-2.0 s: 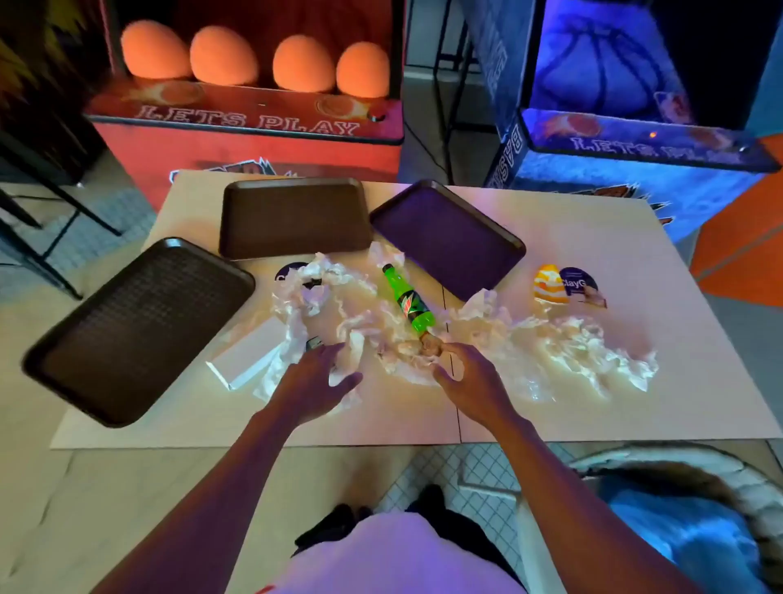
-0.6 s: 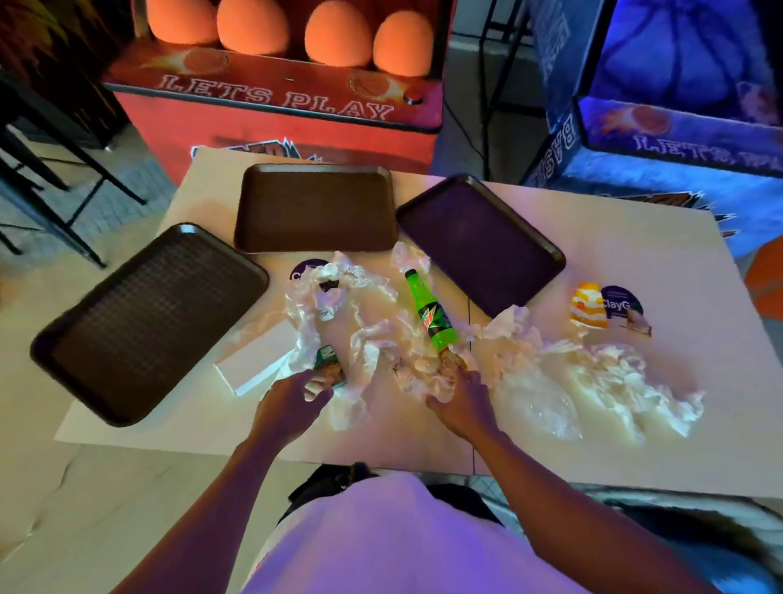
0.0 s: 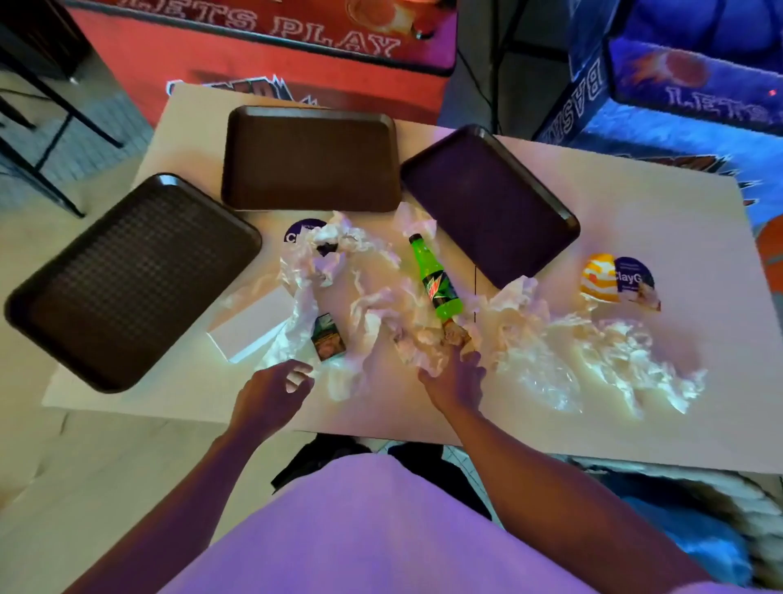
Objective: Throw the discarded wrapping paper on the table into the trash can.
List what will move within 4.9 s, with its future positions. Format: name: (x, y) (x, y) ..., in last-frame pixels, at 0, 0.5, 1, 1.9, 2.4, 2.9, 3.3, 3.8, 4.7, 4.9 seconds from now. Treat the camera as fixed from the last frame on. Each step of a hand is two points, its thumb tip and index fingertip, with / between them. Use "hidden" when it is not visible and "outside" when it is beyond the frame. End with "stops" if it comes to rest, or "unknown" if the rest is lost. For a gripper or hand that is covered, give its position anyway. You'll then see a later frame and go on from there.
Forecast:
small crumpled white paper: (420, 353) (434, 369) (433, 376) (412, 360) (407, 336) (431, 364) (523, 421) (663, 579) outside outside
crumpled white paper sheet: (291, 334) (291, 334) (291, 334) (287, 278) (295, 266) (366, 324) (488, 373) (677, 522) outside outside
left hand: (311, 380)/(311, 374) (301, 401)/(301, 395) (306, 359)/(309, 349) (288, 318)/(307, 312) (278, 249)/(286, 231) (353, 312)/(365, 298) (483, 378)/(503, 369) (712, 538)/(740, 543) outside outside
right hand: (421, 371)/(451, 348) (435, 376)/(433, 365) (435, 382)/(436, 371) (412, 365)/(412, 354) (411, 342)/(412, 331) (447, 382)/(452, 371) (555, 460)/(563, 450) outside outside outside

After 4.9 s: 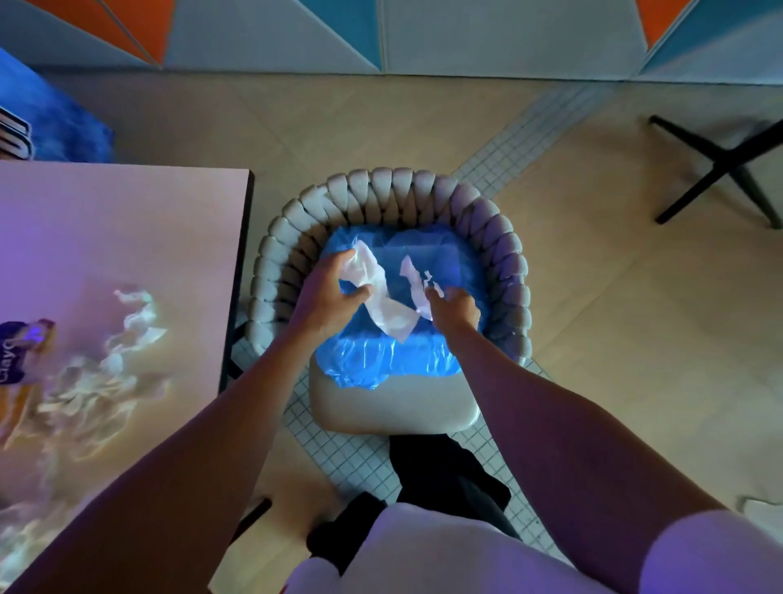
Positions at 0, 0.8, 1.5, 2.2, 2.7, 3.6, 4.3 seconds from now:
small crumpled white paper: (416, 285) (376, 290) (376, 290) hidden hidden hidden hidden
left hand: (369, 288)/(355, 255) (292, 375)/(285, 353) outside outside outside outside outside
right hand: (433, 286)/(437, 302) (380, 326)/(382, 332) (191, 509)/(200, 480) outside outside outside outside

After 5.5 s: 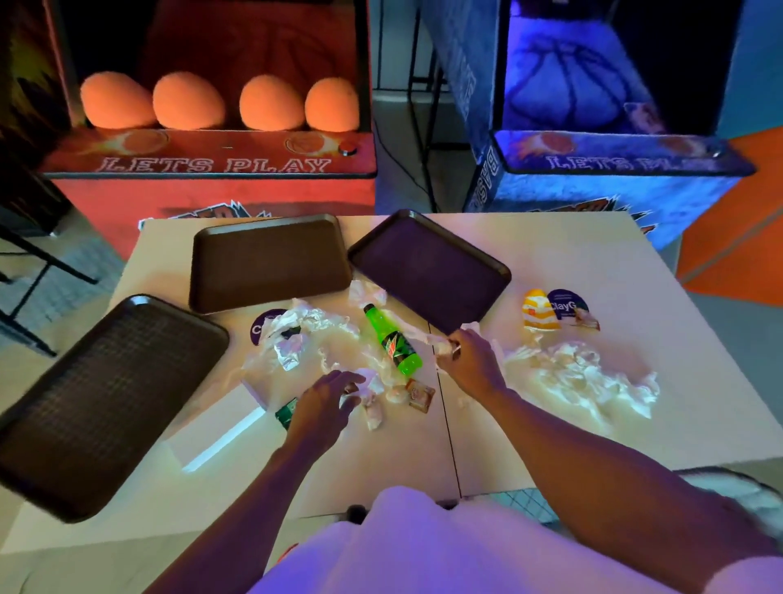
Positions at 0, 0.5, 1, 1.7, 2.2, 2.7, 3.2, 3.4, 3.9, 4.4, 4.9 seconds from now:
crumpled white paper wad: (362, 386) (353, 403) (351, 396) (336, 406) (340, 374) (397, 350) (463, 392) (520, 403) (771, 554) outside outside
crumpled white paper piece: (431, 342) (435, 372) (432, 370) (417, 352) (425, 348) (481, 363) (546, 429) (615, 461) outside outside outside
left hand: (359, 401)/(364, 382) (343, 419)/(349, 402) (342, 415)/(346, 396) (338, 422)/(335, 401) (340, 386)/(339, 369) (385, 367)/(390, 350) (454, 406)/(465, 391) (517, 422)/(530, 408) (770, 556)/outside outside outside
right hand: (444, 359)/(451, 347) (442, 393)/(455, 392) (440, 382)/(449, 367) (430, 358)/(420, 340) (439, 349)/(440, 341) (479, 371)/(491, 364) (547, 439)/(557, 437) (617, 474)/(624, 473) outside outside outside

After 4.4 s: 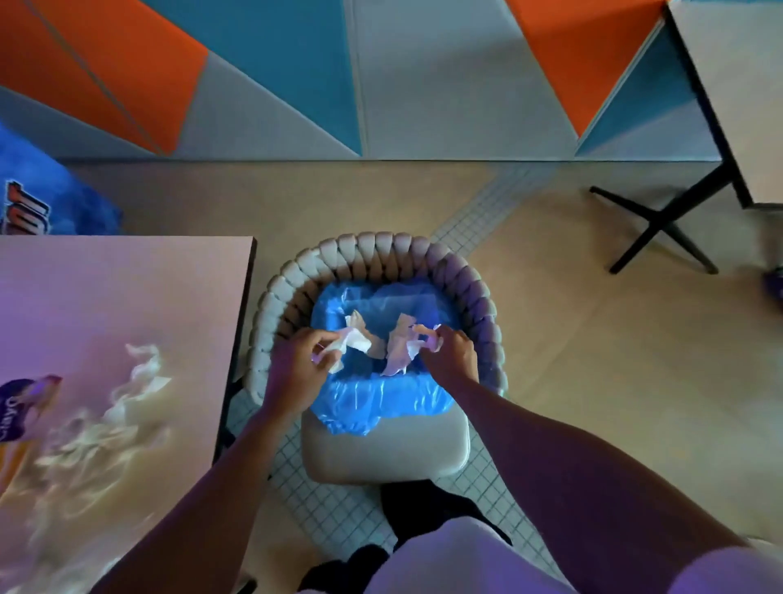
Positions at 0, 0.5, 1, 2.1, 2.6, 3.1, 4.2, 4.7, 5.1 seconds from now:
crumpled white paper piece: (406, 342) (395, 341) (363, 364) hidden hidden hidden hidden hidden hidden
left hand: (337, 353)/(338, 338) (343, 349)/(345, 331) (302, 396)/(299, 375) outside outside outside outside outside outside
right hand: (426, 350)/(432, 347) (406, 341)/(415, 321) (375, 363)/(380, 357) outside outside outside outside outside outside

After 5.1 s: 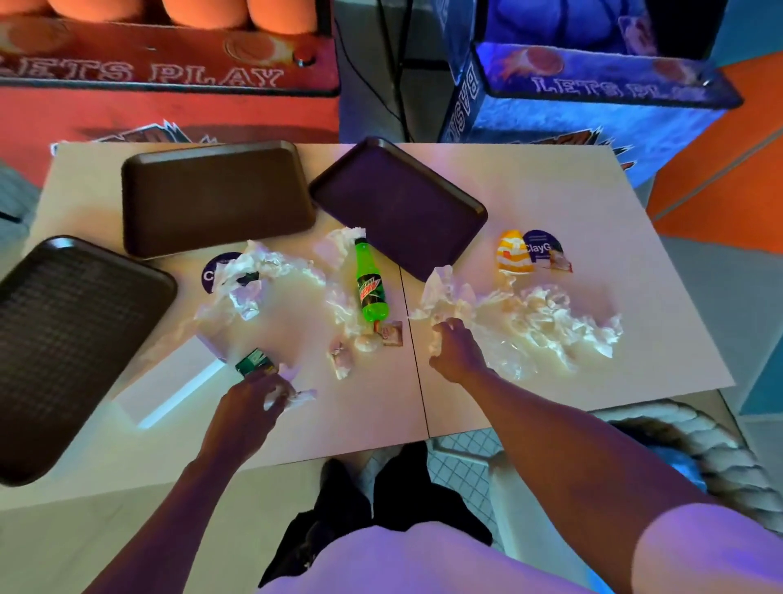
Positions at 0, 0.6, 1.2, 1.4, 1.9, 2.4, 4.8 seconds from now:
twisted white paper strip: (291, 389) (324, 385) (383, 337) (424, 352) (575, 384) (731, 482) hidden
long crumpled white paper: (445, 322) (444, 325) (492, 325) (509, 366) (644, 429) (683, 517) (630, 472)
clear plastic wrapper: (508, 359) (508, 359) (496, 370) (487, 372) (544, 426) hidden (481, 417)
left hand: (286, 397)/(290, 397) (317, 394)/(320, 390) (378, 346)/(382, 341) (418, 361)/(422, 358) (565, 383)/(569, 383) (711, 470)/(726, 474) (480, 435)/(476, 426)
right hand: (437, 360)/(438, 328) (452, 348)/(436, 338) (489, 325)/(495, 314) (524, 368)/(532, 360) (722, 453)/(731, 449) outside (541, 478)/(550, 476)

